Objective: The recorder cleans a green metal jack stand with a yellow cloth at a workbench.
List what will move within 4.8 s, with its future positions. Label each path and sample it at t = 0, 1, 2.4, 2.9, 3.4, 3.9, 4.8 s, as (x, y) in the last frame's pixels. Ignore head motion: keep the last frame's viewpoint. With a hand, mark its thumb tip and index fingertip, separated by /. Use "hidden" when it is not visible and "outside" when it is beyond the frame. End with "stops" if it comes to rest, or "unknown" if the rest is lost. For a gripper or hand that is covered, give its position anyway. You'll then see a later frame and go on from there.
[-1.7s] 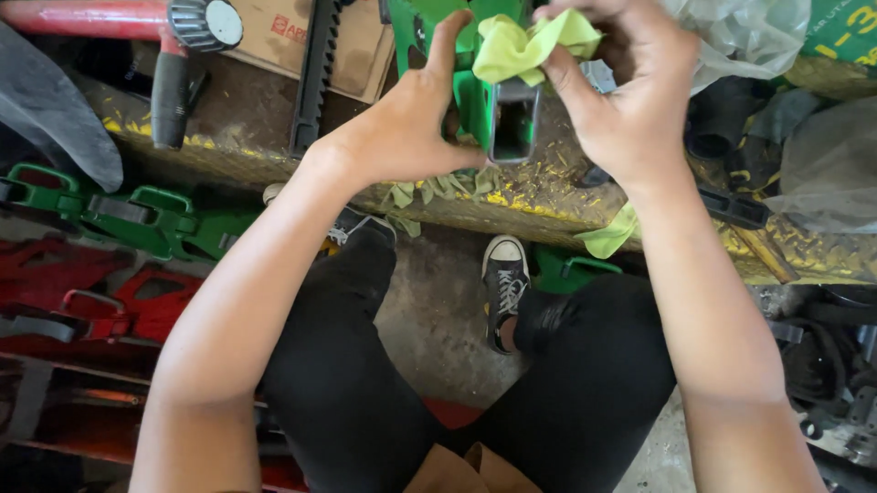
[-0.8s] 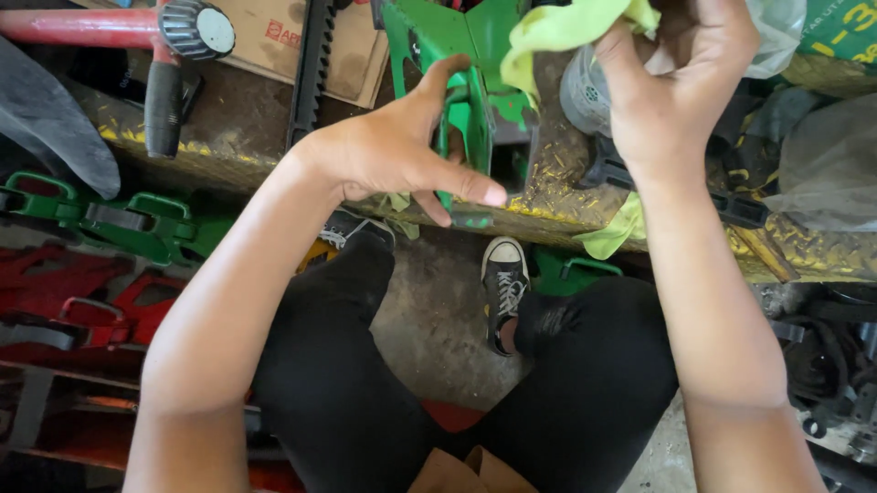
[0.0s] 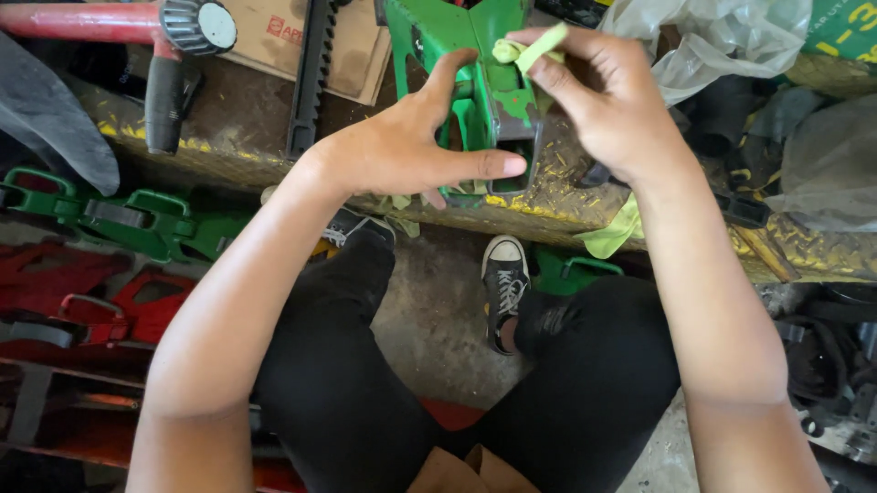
green metal jack stand: (482, 75) (471, 85) (481, 91) (476, 99) (477, 115) (470, 96) (468, 83)
yellow cloth: (529, 51) (512, 88) (500, 66) (488, 67) (480, 86) (464, 46) (457, 30)
left hand: (515, 173)/(461, 47) (502, 214)/(460, 53) (523, 198)/(454, 74) (525, 200)/(448, 75) (468, 61)/(441, 28) (459, 52)/(458, 58) (432, 50)/(456, 70)
right hand: (529, 70)/(513, 45) (527, 102)/(504, 81) (514, 70)/(499, 46) (510, 63)/(503, 44) (498, 123)/(478, 86) (451, 193)/(505, 172) (442, 207)/(470, 176)

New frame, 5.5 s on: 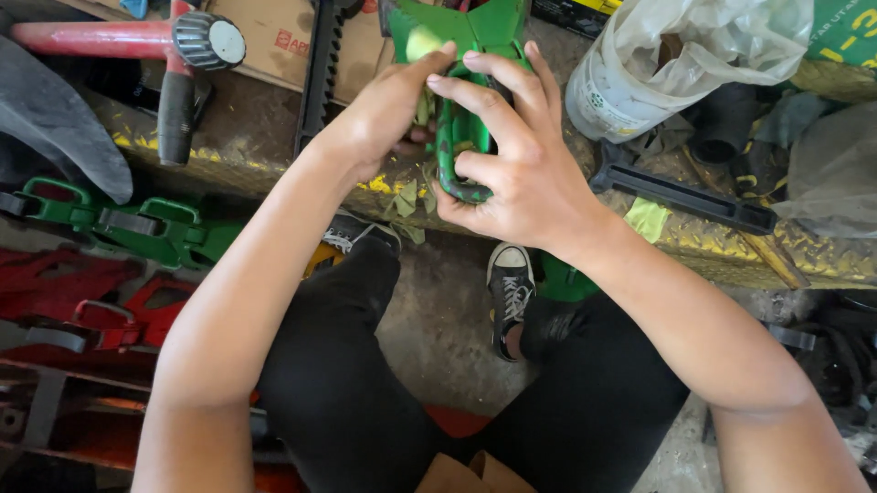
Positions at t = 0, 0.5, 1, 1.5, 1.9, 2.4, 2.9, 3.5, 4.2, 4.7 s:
yellow cloth: (423, 55) (428, 74) (440, 45) (445, 83) (441, 71) (443, 98) (433, 74) (441, 79) (445, 121) (452, 151)
left hand: (423, 30)/(451, 86) (403, 33)/(451, 77) (443, 59)/(448, 63) (453, 95)/(469, 87) (455, 81)/(463, 29) (450, 64)/(460, 38) (456, 67)/(449, 60) (463, 49)/(474, 73) (448, 127)/(448, 131) (449, 134)/(446, 150)
right hand: (445, 193)/(469, 174) (446, 188)/(473, 175) (445, 188)/(473, 178) (438, 182)/(473, 138) (434, 176)/(475, 107) (434, 172)/(479, 98) (436, 171)/(475, 97) (436, 173)/(466, 106) (443, 174)/(467, 88) (440, 194)/(458, 106)

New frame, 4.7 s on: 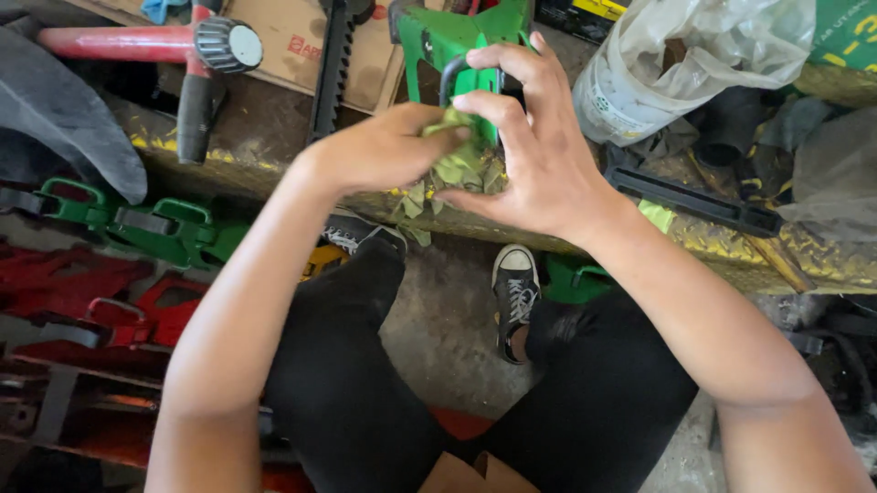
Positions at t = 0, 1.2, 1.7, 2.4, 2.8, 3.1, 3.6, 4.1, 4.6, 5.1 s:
green metal jack stand: (470, 79) (474, 78) (489, 83) (479, 89) (488, 85) (493, 82) (495, 82) (488, 88) (495, 89) (504, 89)
yellow cloth: (458, 148) (427, 48) (472, 48) (432, 21) (472, 38) (451, 2) (488, 4) (504, 58) (494, 57) (514, 70)
left hand: (455, 131)/(452, 148) (427, 55)/(430, 68) (446, 24)/(471, 11) (416, 3)/outside (468, 31)/outside outside/(475, 6) (504, 13)/outside (498, 68)/(498, 43) (486, 58)/(485, 45) (505, 62)/(506, 66)
right hand: (445, 191)/(464, 102) (434, 212)/(455, 165) (441, 216)/(460, 182) (457, 218)/(453, 193) (456, 212)/(448, 179) (459, 213)/(450, 181) (462, 212)/(449, 179) (464, 214)/(449, 186) (466, 230)/(452, 176) (449, 224)/(479, 158)

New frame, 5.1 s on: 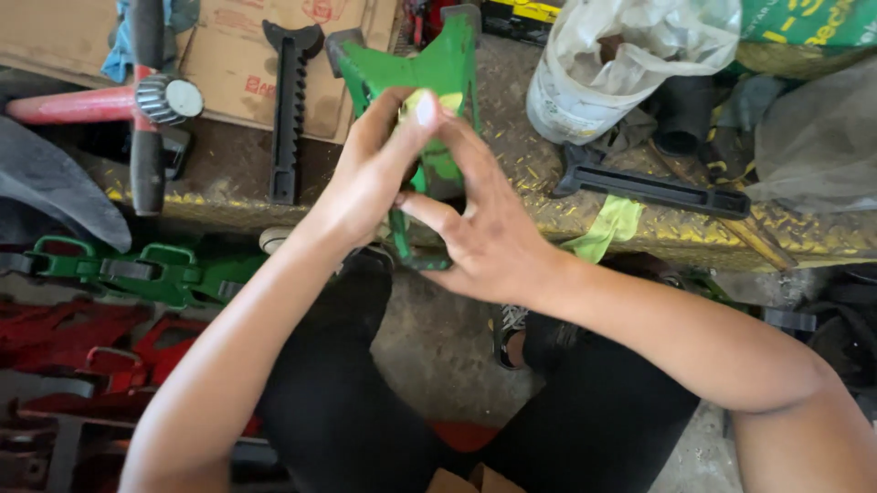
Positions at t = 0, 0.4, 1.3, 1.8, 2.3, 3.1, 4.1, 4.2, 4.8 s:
green metal jack stand: (428, 123) (419, 134) (414, 144) (415, 144) (416, 155) (419, 152) (427, 129) (419, 110) (418, 97)
yellow cloth: (436, 104) (423, 117) (422, 148) (445, 62) (473, 37) (490, 85) (492, 121) (489, 116) (473, 78)
left hand: (419, 100)/(432, 99) (435, 170)/(426, 109) (455, 183)/(411, 103) (497, 286)/(404, 119) (471, 310)/(449, 170) (478, 299)/(464, 161) (483, 222)/(418, 102) (481, 189)/(407, 93) (460, 147)/(407, 101)
right hand: (400, 256)/(405, 196) (400, 278)/(404, 181) (444, 162)/(430, 145) (463, 62)/(453, 51) (475, 66)/(477, 54) (485, 82)/(499, 79) (490, 133)/(502, 133) (488, 147)/(491, 137) (471, 104)/(470, 75)

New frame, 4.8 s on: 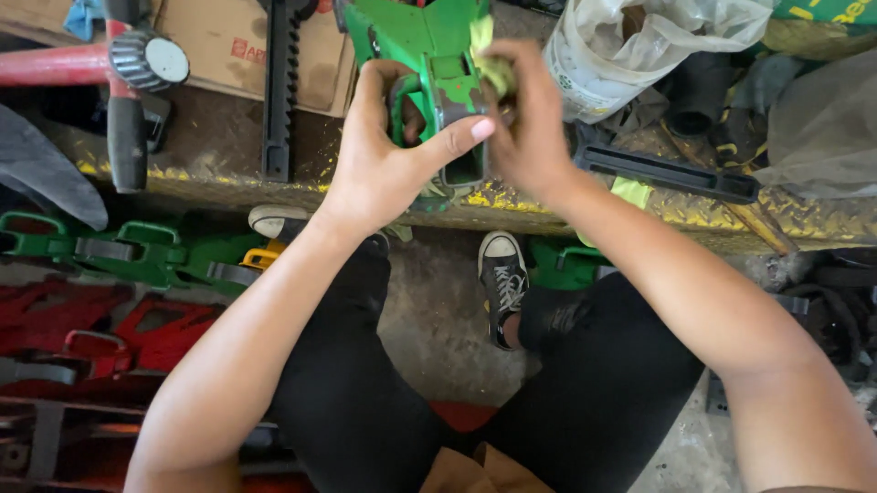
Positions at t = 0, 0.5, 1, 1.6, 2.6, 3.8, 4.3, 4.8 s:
yellow cloth: (488, 58) (462, 27) (496, 43) (491, 127) (487, 127) (484, 45) (482, 42) (481, 29)
left hand: (477, 131)/(420, 79) (472, 126)/(417, 77) (478, 139)/(434, 84) (472, 122)/(429, 74) (462, 107)/(423, 66) (430, 58)/(403, 55) (433, 60)/(411, 49) (434, 70)/(413, 54)
right hand: (485, 86)/(486, 54) (486, 80)/(474, 42) (498, 48)/(501, 25) (473, 145)/(491, 137) (476, 155)/(481, 111) (487, 84)/(487, 55) (478, 79)/(487, 58) (479, 64)/(477, 46)

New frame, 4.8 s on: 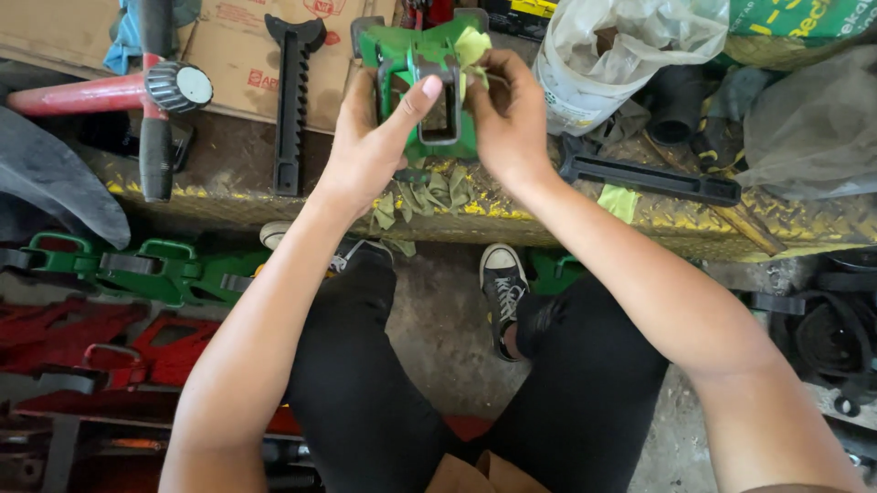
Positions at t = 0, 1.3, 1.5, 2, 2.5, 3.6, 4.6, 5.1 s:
yellow cloth: (471, 52) (479, 71) (477, 57) (433, 84) (418, 91) (387, 80) (378, 86) (359, 89)
left hand: (430, 84)/(413, 73) (440, 108)/(420, 89) (441, 105)/(421, 88) (441, 130)/(413, 100) (404, 103)/(402, 62) (382, 84)/(383, 58) (363, 82)/(386, 60) (348, 81)/(367, 68)
right hand: (471, 82)/(469, 67) (477, 93)/(467, 61) (478, 83)/(466, 51) (451, 95)/(422, 84) (421, 118)/(408, 42) (374, 227)/(370, 186) (397, 204)/(419, 183) (397, 196)/(412, 172)

